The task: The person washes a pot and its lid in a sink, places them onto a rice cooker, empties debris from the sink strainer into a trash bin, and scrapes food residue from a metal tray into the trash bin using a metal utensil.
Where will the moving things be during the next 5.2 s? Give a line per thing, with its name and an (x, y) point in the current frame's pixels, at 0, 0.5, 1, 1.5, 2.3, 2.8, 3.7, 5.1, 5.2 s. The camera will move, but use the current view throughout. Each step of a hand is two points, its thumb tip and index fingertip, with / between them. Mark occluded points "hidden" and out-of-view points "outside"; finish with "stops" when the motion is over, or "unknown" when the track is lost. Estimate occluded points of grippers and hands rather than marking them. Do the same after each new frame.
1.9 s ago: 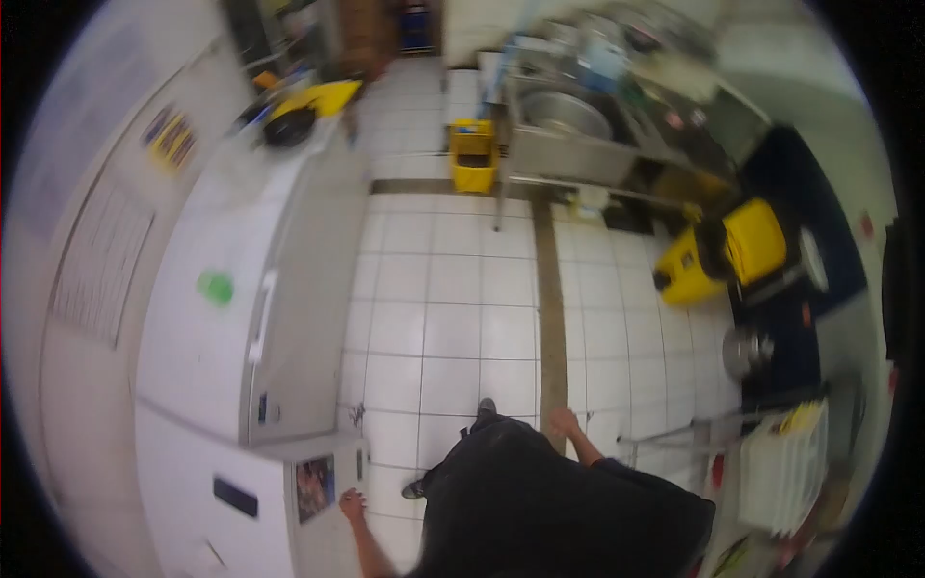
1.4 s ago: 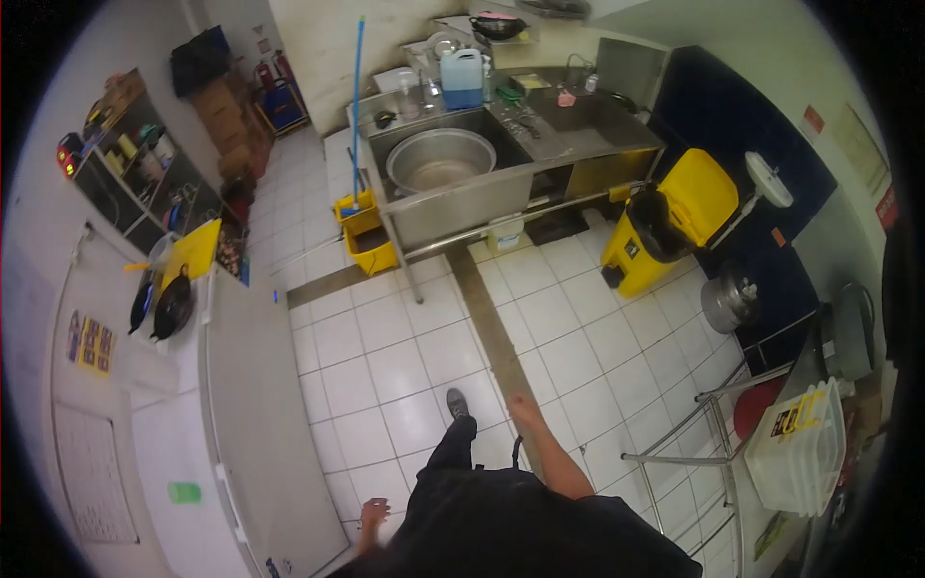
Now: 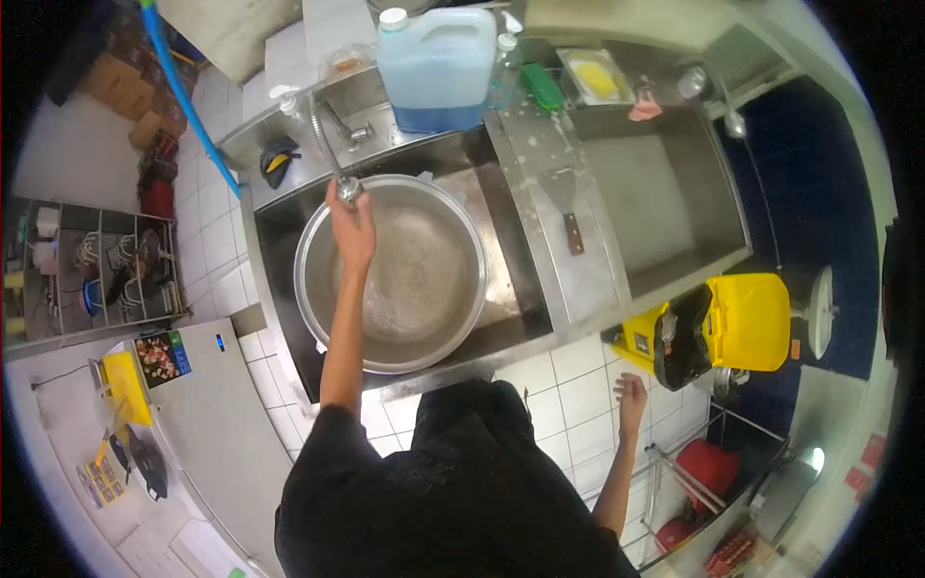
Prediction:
large metal pot: (393, 275) (393, 273) (398, 258) (405, 265) (409, 264) (402, 265) (407, 260) (394, 268) (387, 273)
left hand: (363, 197)/(342, 184) (380, 227)/(365, 227) (474, 239)/(469, 242) (477, 242)/(478, 244) (443, 247)/(437, 240) (457, 291)/(455, 288) (379, 218)/(371, 218) (371, 248)/(367, 236) (357, 297)/(353, 287)
right hand: (633, 372)/(628, 370) (627, 282)/(644, 293) (627, 285)/(643, 295) (628, 285)/(642, 293) (495, 246)/(500, 238) (490, 248)/(495, 240) (487, 254)/(492, 244) (479, 261)/(484, 266) (477, 261)/(480, 269)

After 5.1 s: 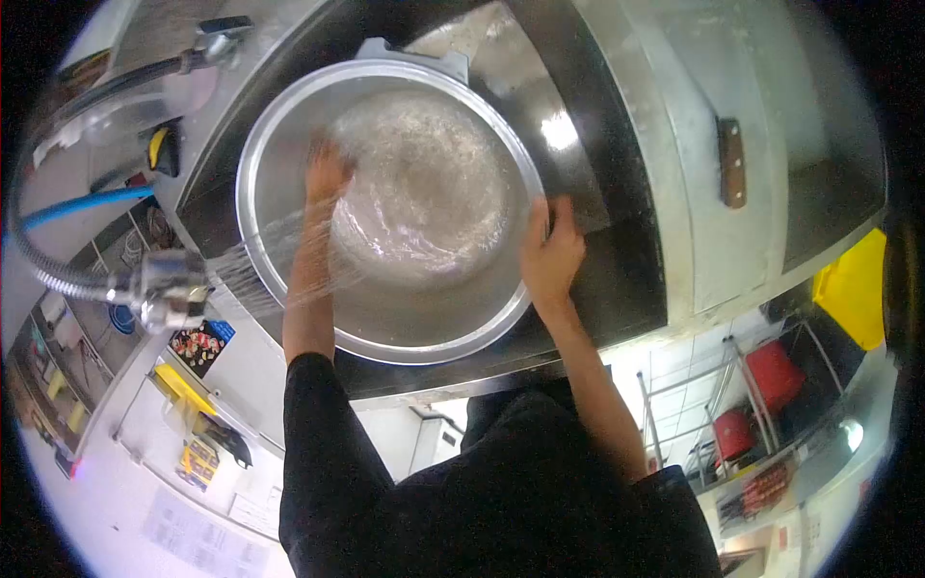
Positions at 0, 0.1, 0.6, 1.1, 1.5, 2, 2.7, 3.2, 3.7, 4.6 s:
large metal pot: (390, 211) (387, 212) (356, 274) (448, 322) (450, 419) outside outside outside outside (516, 573)
left hand: (360, 165)/(351, 148) (365, 231)/(358, 217) (526, 382)/(501, 331) (438, 410)/(408, 412) (359, 557)/(314, 503) unknown
right hand: (538, 201)/(548, 199) (535, 201)/(542, 206) (510, 291)/(528, 282) (622, 319)/(613, 306) (668, 288)/(645, 262) outside/(668, 575) unknown

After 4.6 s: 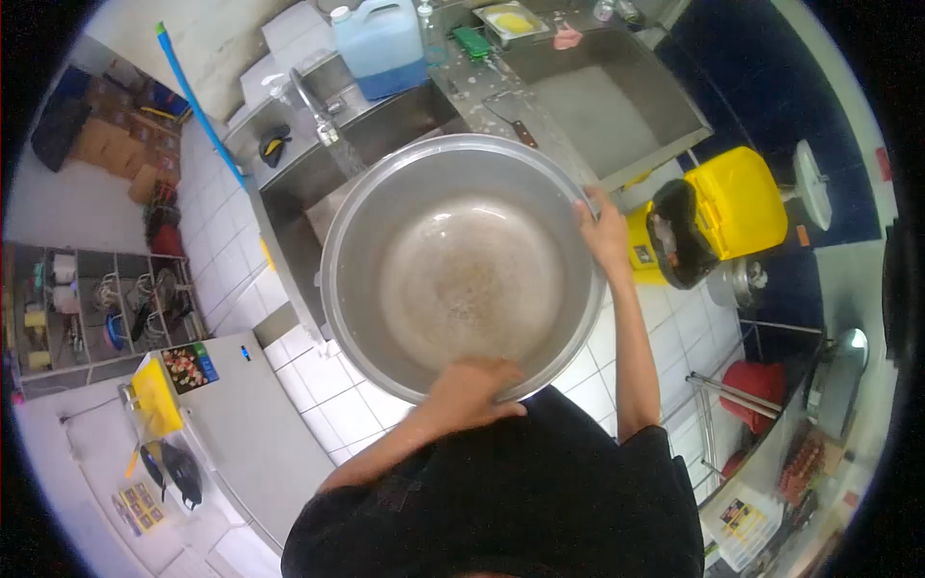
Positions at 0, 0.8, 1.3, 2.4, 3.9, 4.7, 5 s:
large metal pot: (462, 267) (623, 323) (842, 389) hidden (845, 387) stops
left hand: (501, 383)/(500, 364) (552, 294)/(529, 278) (842, 347)/(829, 330) unknown
right hand: (579, 206)/(588, 194) (752, 368)/(739, 367) (856, 452)/(852, 442) unknown

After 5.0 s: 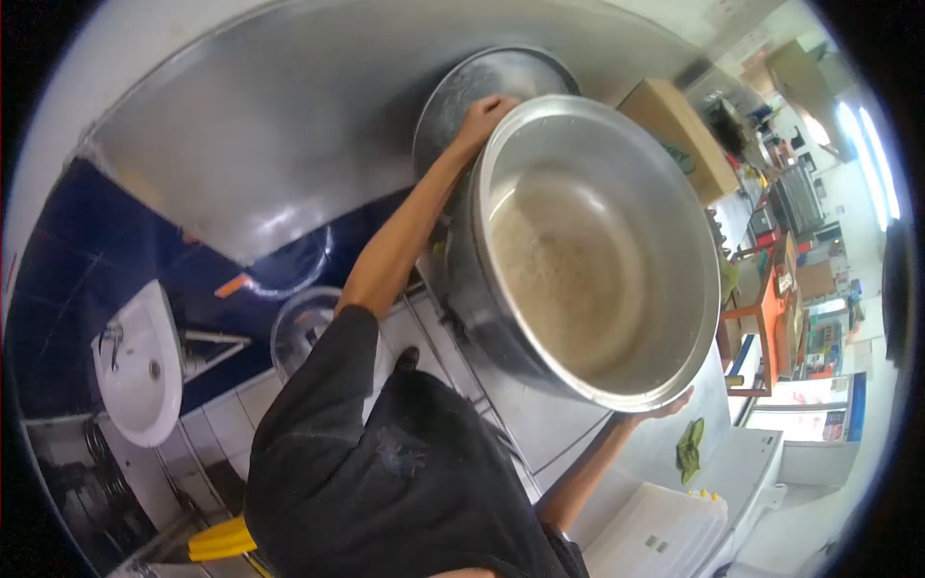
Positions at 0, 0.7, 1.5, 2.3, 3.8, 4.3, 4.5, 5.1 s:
round metal lid with black handle: (486, 84) (569, 72) hidden outside outside outside stops
left hand: (514, 102)/(520, 107) (471, 65)/(462, 67) unknown
right hand: (687, 390)/(678, 362) (638, 506)/(629, 496) unknown

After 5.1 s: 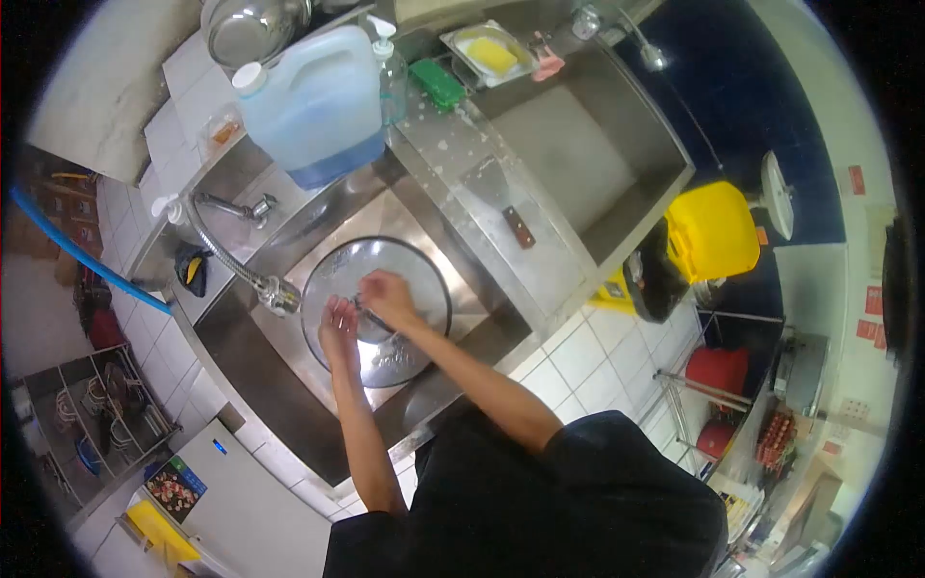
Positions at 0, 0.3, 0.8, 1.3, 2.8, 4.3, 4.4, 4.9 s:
yellow sponge: (491, 55) (491, 55) (513, 86) (485, 126) (305, 319) (350, 271) (326, 295) (343, 288)
small rectangular metal soap tub: (488, 53) (488, 53) (508, 78) (482, 141) (491, 144) stops
left hand: (317, 307)/(329, 298) (335, 310)/(335, 303) (532, 84)/(539, 74) (502, 126)/(483, 110) (313, 304)/(301, 306) (336, 277)/(328, 268) (333, 296)/(323, 288) (340, 294)/(332, 283)
right hand: (365, 281)/(359, 279) (514, 87)/(505, 102) (542, 87)/(543, 84) (522, 132)/(517, 124) (361, 297)/(367, 306) (370, 317)/(364, 293) (379, 318)/(367, 296) (378, 296)/(387, 300)

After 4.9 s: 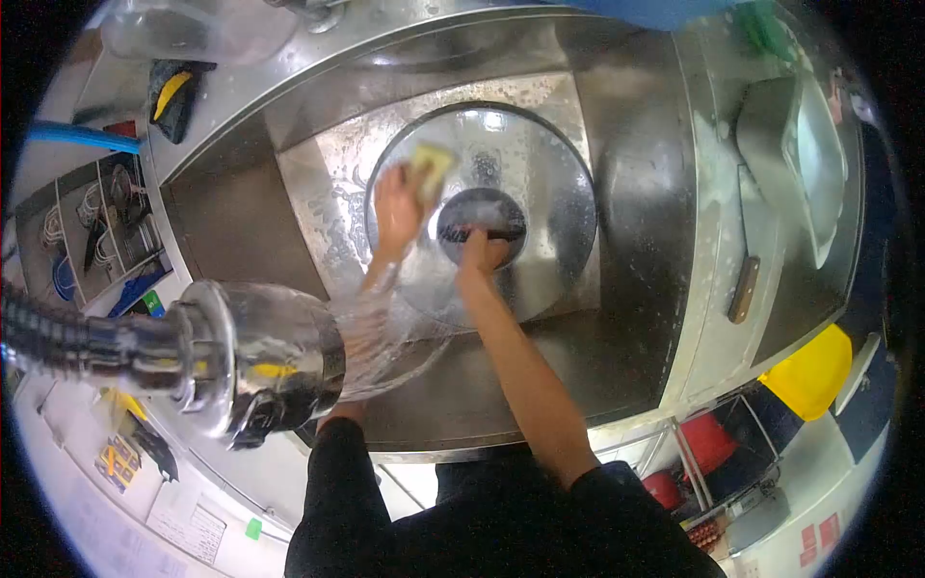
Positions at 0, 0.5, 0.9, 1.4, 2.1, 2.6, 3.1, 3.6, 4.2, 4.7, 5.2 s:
yellow sponge: (429, 169) (469, 158) (395, 190) (415, 264) (521, 141) (432, 230) (390, 165) (435, 164) (505, 171) (511, 204) hidden
left hand: (425, 191)/(420, 169) (457, 176)/(458, 152) (412, 213)/(402, 190) (417, 274)/(399, 256) (510, 161)/(514, 137) (433, 243)/(423, 222) (403, 191)/(390, 170) (430, 196)/(431, 171) (487, 186)/(490, 163) (484, 215)/(494, 203) (491, 288)/(481, 262)
right hand: (481, 218)/(489, 225) (470, 241)/(492, 209) (466, 249)/(481, 230) (477, 222)/(465, 233) (450, 235)/(452, 214) (495, 234)/(498, 236) (473, 216)/(476, 217) (453, 235)/(461, 215) (470, 252)/(456, 234) (488, 234)/(488, 238) (488, 237)/(497, 223)

